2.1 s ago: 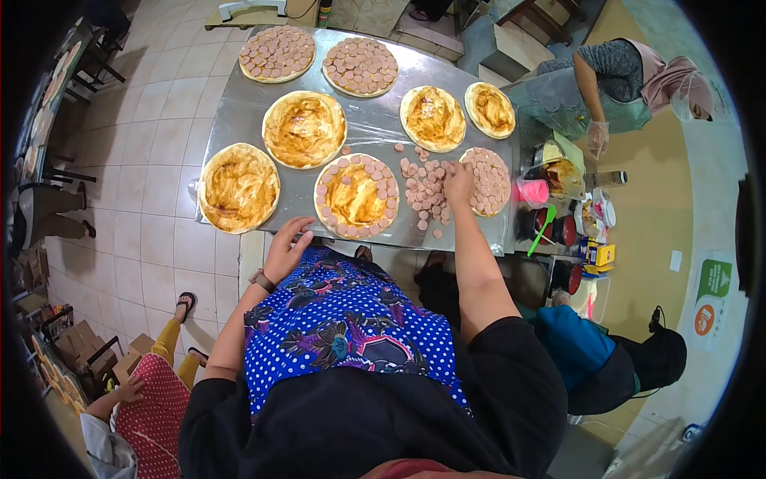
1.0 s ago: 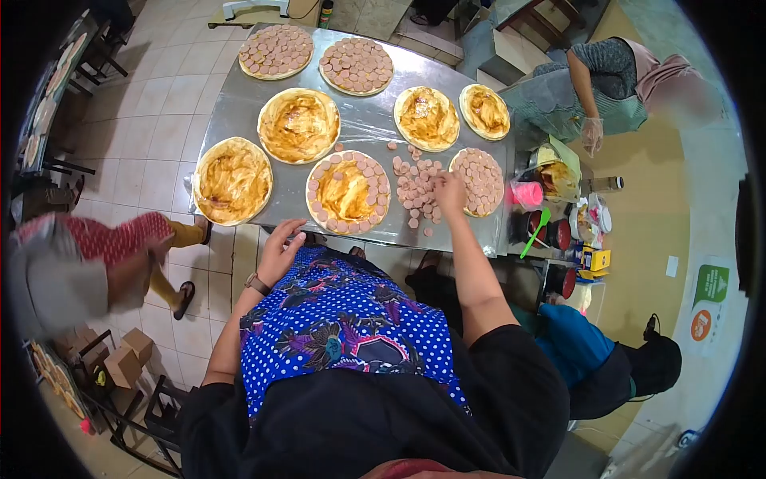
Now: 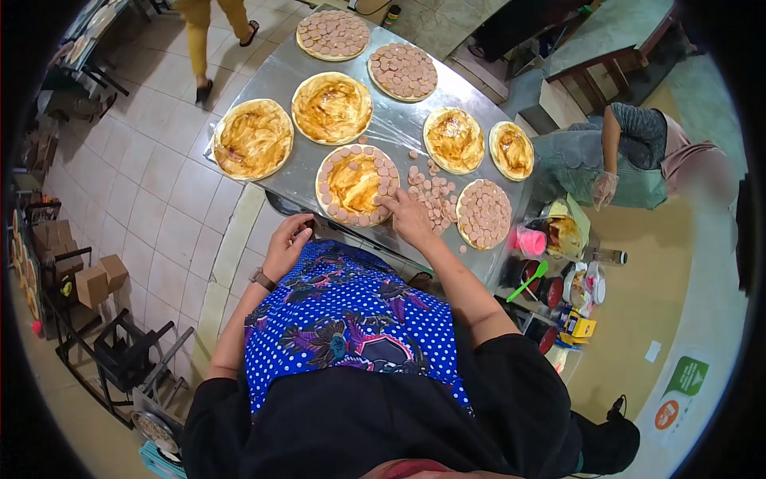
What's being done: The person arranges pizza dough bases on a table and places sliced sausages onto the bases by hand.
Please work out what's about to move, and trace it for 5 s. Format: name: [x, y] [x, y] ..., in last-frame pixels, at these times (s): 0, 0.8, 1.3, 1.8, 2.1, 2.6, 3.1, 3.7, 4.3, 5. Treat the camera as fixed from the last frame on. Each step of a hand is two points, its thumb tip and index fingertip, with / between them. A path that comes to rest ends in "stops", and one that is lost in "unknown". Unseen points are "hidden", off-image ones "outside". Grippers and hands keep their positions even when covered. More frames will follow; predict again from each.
pink sausage slice: [377, 200] [373, 201] [352, 202] [361, 205] [361, 205] [361, 205] hidden hidden hidden hidden
pink sausage slice: hidden hidden hidden hidden [423, 193] [434, 199] [339, 201] [333, 191] stops
left hand: [309, 231]/[312, 218] [307, 238]/[308, 223] [305, 237]/[307, 223] [311, 237]/[312, 223] [313, 235]/[314, 220] [310, 236]/[312, 221] [303, 236]/[304, 222] [293, 236]/[294, 221] stops
right hand: [395, 214]/[379, 202] [372, 204]/[370, 199] [351, 205]/[356, 201] [369, 214]/[370, 211] [425, 195]/[425, 190] [437, 201]/[440, 196] [343, 201]/[343, 194] [335, 195]/[339, 190] [421, 177]/[421, 173] [414, 172]/[415, 167]

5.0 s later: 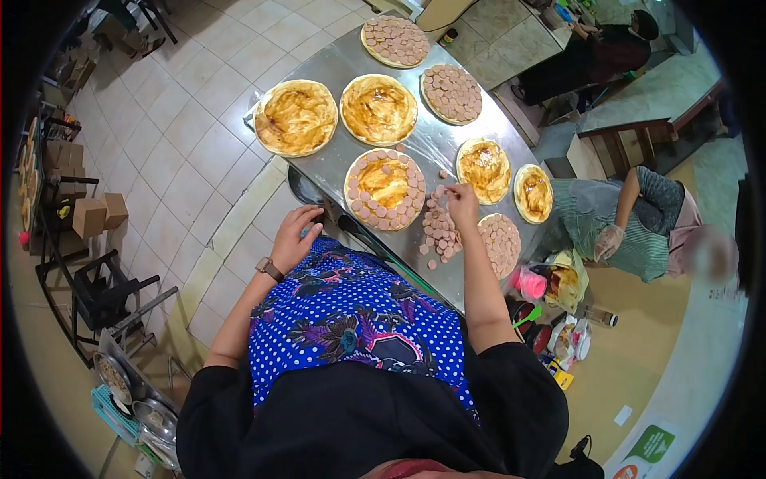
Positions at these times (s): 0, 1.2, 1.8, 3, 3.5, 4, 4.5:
pink sausage slice: hidden [458, 210] [385, 178] [367, 181] hidden hidden hidden
pink sausage slice: hidden hidden hidden hidden hidden [461, 215] [392, 166]
right hand: [445, 193]/[446, 188] [460, 213]/[460, 208] [383, 180]/[386, 175] [374, 191]/[366, 185] [423, 181]/[420, 173] [458, 216]/[464, 212] [396, 167]/[398, 163]

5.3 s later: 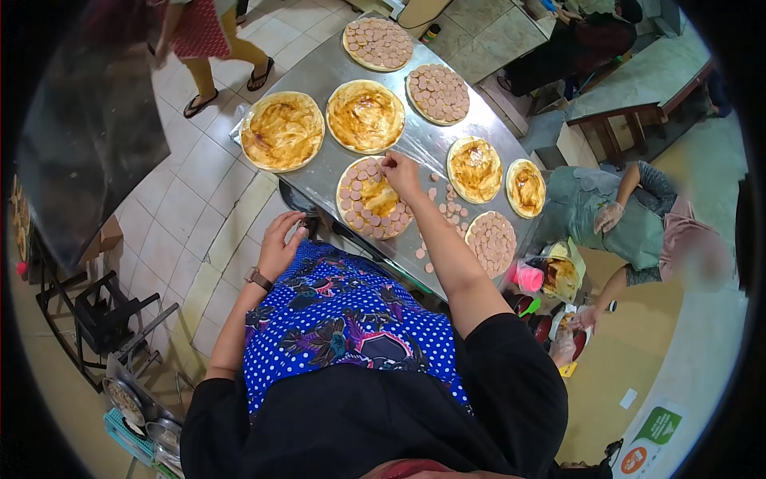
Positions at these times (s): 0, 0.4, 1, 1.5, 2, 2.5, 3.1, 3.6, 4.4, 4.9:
pink sausage slice: hidden [444, 186] [402, 177] [390, 170] hidden hidden hidden hidden hidden hidden
left hand: [302, 232]/[303, 216] [304, 231]/[305, 216] [141, 280]/[249, 67] [109, 317]/[142, 128] [130, 304]/[193, 117] [236, 352]/[356, 85] [317, 330]/[395, 116] [323, 313]/[388, 113] [178, 369]/[281, 111] [40, 272]/[141, 79]
right hand: [382, 167]/[384, 165] [443, 185]/[444, 183] [401, 177]/[402, 172] [392, 171]/[392, 168] [430, 175]/[426, 168] [443, 208]/[446, 202] [389, 179]/[395, 175] [448, 197]/[450, 194] [395, 181]/[398, 178] [439, 202]/[438, 198]

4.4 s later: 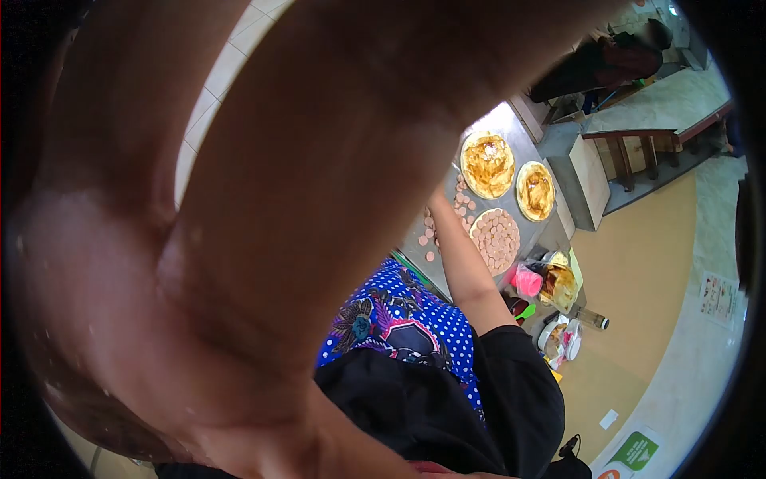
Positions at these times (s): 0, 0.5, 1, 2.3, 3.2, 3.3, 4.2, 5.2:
pink sausage slice: hidden hidden hidden hidden hidden [465, 196] [393, 159] hidden
left hand: [155, 253]/[322, 40] [39, 157]/[185, 3] [256, 219]/[253, 215] [252, 230]/[247, 226] [246, 238]/[242, 236] stops
right hand: [407, 164]/[410, 161] [447, 191]/[447, 188] [432, 191]/[437, 191] [431, 186]/[435, 184] [444, 179]/[447, 175] [465, 192]/[468, 190] [397, 163]/[400, 159] [454, 214]/[459, 210]

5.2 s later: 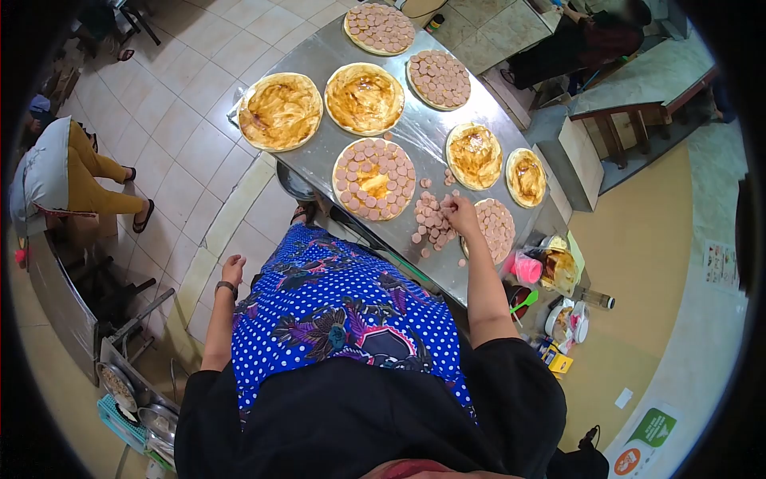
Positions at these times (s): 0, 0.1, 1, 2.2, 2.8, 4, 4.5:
pink sausage slice: [445, 207] [446, 206] [377, 180] hidden hidden hidden hidden
right hand: [444, 209]/[449, 204] [447, 208]/[451, 203] [376, 185]/[377, 179] [385, 196]/[371, 188] [373, 189]/[377, 184] [382, 195]/[377, 190] [386, 186]/[389, 182]

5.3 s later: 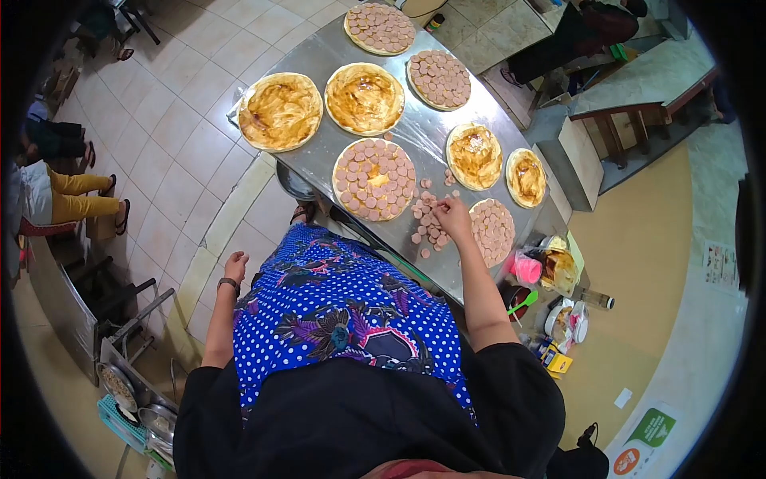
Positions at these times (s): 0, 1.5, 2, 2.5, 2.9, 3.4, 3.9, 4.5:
pink sausage slice: hidden [444, 202] [376, 168] [374, 172] [374, 172] hidden hidden hidden
pink sausage slice: hidden hidden hidden hidden [445, 212] [379, 180] stops
right hand: [436, 209]/[439, 206] [443, 201]/[449, 199] [374, 170]/[379, 166] [447, 209]/[449, 207] [443, 213]/[448, 211] [379, 181]/[383, 178] [426, 177]/[428, 172] [390, 182]/[394, 179]

